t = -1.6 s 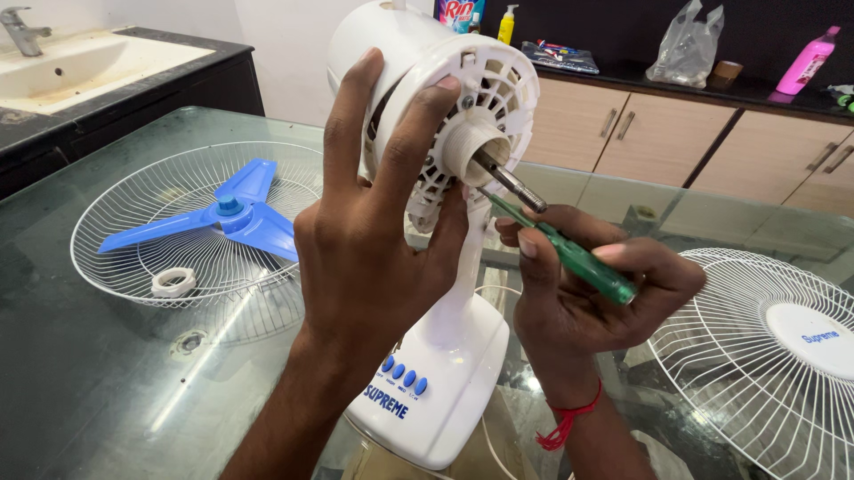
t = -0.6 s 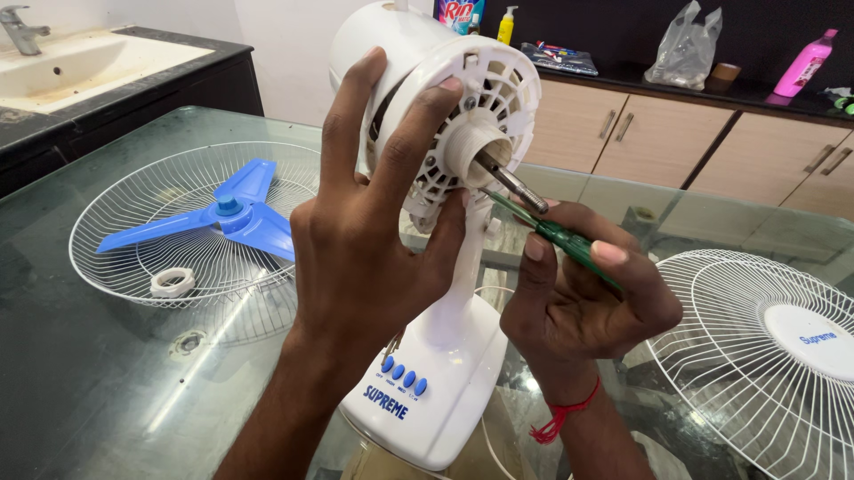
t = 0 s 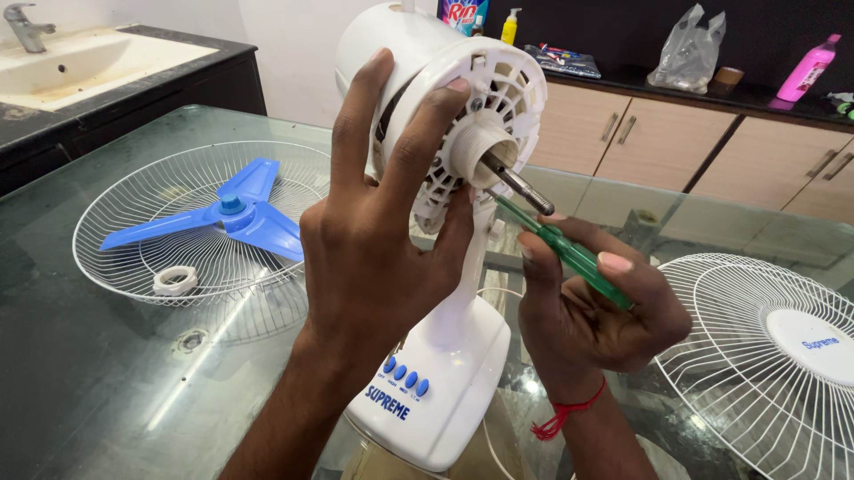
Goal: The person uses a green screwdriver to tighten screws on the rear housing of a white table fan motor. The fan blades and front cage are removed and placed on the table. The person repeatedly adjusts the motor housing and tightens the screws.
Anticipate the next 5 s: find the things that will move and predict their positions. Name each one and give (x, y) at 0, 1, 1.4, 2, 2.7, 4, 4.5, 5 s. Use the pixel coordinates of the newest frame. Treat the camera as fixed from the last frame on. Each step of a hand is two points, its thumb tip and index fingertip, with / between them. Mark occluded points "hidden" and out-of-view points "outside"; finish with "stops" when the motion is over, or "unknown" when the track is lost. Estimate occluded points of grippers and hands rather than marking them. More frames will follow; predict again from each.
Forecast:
green screwdriver: (563, 248) (562, 251) (566, 249) (564, 250) (568, 247) (538, 271) (557, 257) (546, 267)
left hand: (464, 191)/(448, 107) (465, 194)/(450, 102) (464, 192)/(448, 102) (462, 195)/(450, 105) (466, 211)/(449, 100) (462, 194)/(450, 102) stops
right hand: (532, 250)/(622, 255) (568, 263)/(657, 283) (574, 270)/(648, 288) (612, 275)/(581, 240) (605, 250)/(607, 196) (507, 285)/(593, 324) (536, 255)/(626, 291) (538, 289)/(574, 230)

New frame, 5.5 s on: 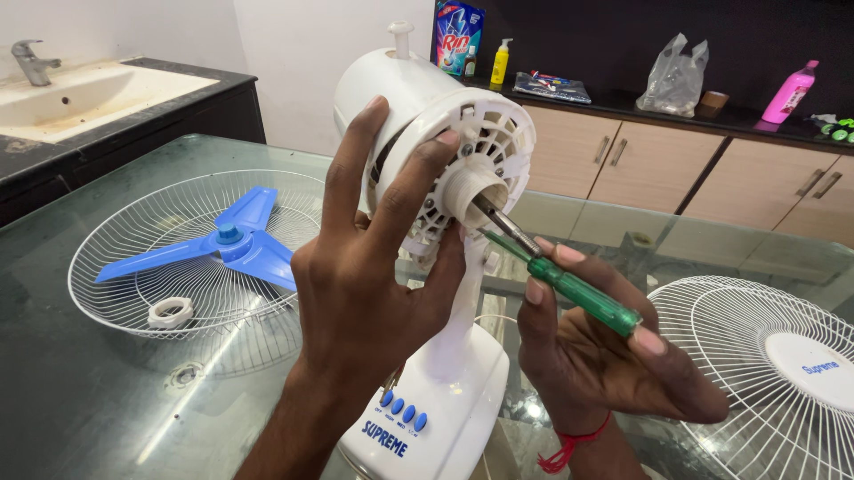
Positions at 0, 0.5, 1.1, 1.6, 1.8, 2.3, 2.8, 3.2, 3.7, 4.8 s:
right hand: (612, 324)/(562, 280) (530, 294)/(622, 347) (525, 329)/(618, 352) (537, 291)/(628, 334) (551, 293)/(641, 323) (584, 313)/(594, 284) (568, 320)/(595, 275) (556, 290)/(620, 268) (549, 285)/(636, 292) (543, 287)/(646, 309)

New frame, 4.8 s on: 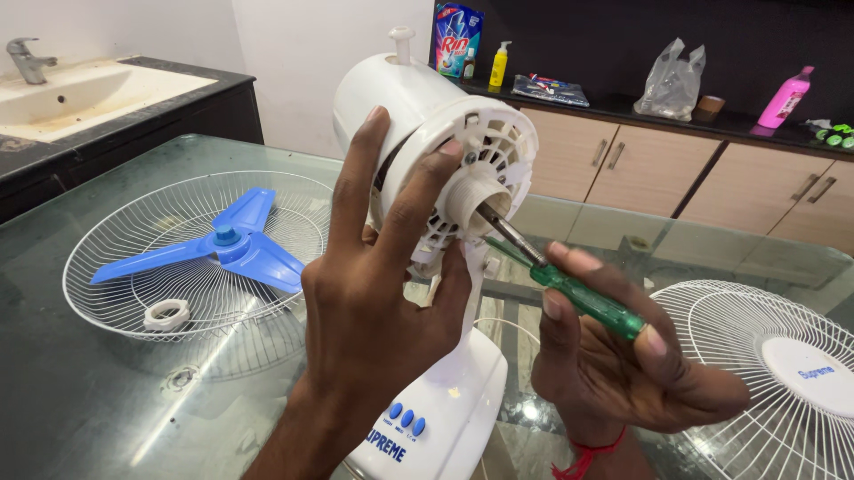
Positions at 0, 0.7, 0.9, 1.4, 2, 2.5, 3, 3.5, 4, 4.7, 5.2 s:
green screwdriver: (562, 285) (558, 293) (560, 290) (561, 286) (559, 281) (549, 287) (563, 282) (558, 283) (534, 265) (541, 256) (548, 258)
left hand: (457, 247)/(449, 149) (459, 253)/(448, 149) (456, 254)/(448, 149) (456, 251)/(448, 156) (459, 244)/(443, 152) (457, 248)/(445, 149) (459, 253)/(449, 149) (468, 303)/(412, 149) (455, 267)/(398, 161) (460, 254)/(415, 167) (456, 254)/(420, 167)
right hand: (547, 293)/(650, 317) (548, 297)/(648, 321) (551, 300)/(643, 328) (562, 296)/(650, 319) (587, 280)/(642, 271) (625, 327)/(584, 288) (556, 286)/(604, 284) (545, 301)/(606, 304) (541, 295)/(564, 276) (537, 264)/(558, 245) (533, 263)/(558, 242)

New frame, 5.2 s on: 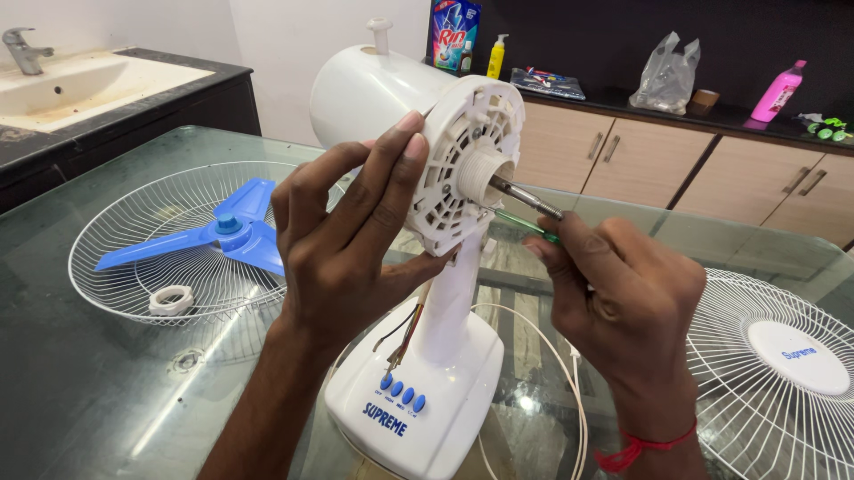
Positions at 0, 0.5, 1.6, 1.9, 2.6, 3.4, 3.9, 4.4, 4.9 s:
green screwdriver: (542, 233) (539, 235) (509, 246) (507, 248) (512, 236) (532, 240) (556, 189) (546, 186) (531, 182)
white table fan with motor housing: (424, 139) (423, 136) (435, 137) (433, 138) (437, 138) (434, 134) (446, 133) stops
left hand: (453, 230)/(418, 142) (446, 226)/(420, 138) (443, 241)/(421, 129) (445, 241)/(426, 132) (448, 237)/(433, 129) (454, 232)/(429, 130) (446, 248)/(432, 116) (452, 249)/(434, 118) (448, 244)/(431, 113)
right hand: (527, 239)/(551, 218) (524, 237)/(545, 219) (501, 247)/(517, 223) (503, 255)/(518, 233) (501, 246)/(520, 214) (509, 242)/(523, 203) (542, 204)/(562, 161) (536, 202)/(556, 166) (545, 225)/(543, 176)

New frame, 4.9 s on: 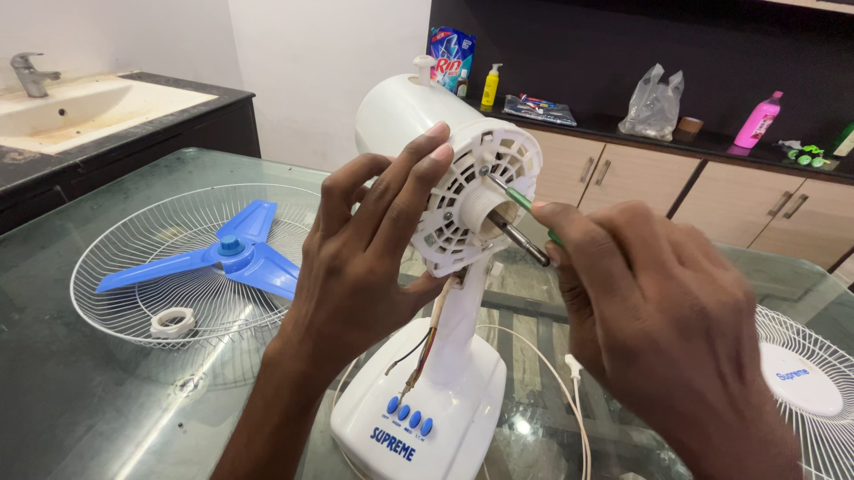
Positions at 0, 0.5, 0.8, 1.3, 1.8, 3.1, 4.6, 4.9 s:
green screwdriver: (536, 216) (515, 190) (510, 188) (513, 187) (515, 194) (553, 225) (565, 221) (561, 214)
right hand: (550, 256)/(547, 211) (594, 247)/(540, 192) (564, 257)/(535, 192) (567, 254)/(529, 195) (547, 242)/(536, 195) (566, 268)/(562, 235) (564, 250)/(562, 223) (557, 252)/(557, 219)

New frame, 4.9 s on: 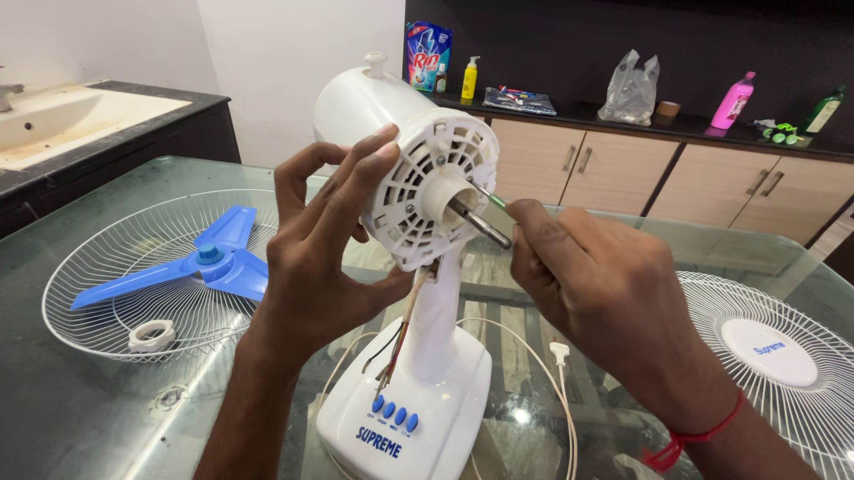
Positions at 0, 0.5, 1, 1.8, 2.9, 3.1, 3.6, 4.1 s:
green screwdriver: (500, 203) (535, 228) (592, 240) (571, 386) (563, 408) stops
white table fan with motor housing: (411, 161) (405, 161) (424, 159) (424, 173) (429, 173) (429, 169) (426, 159) (473, 172)
left hand: (417, 259)/(390, 148) (413, 258)/(383, 150) (407, 263)/(383, 150) (413, 276)/(363, 164) (387, 238)/(361, 170) (390, 235)/(357, 159) (389, 206)/(361, 146) (369, 197)/(392, 192)
right hand: (518, 242)/(516, 209) (516, 225)/(509, 206) (582, 246)/(586, 221) (561, 393)/(564, 379) (525, 233)/(571, 157) (500, 227)/(540, 126) (461, 205)/(489, 124) (522, 230)/(588, 155)

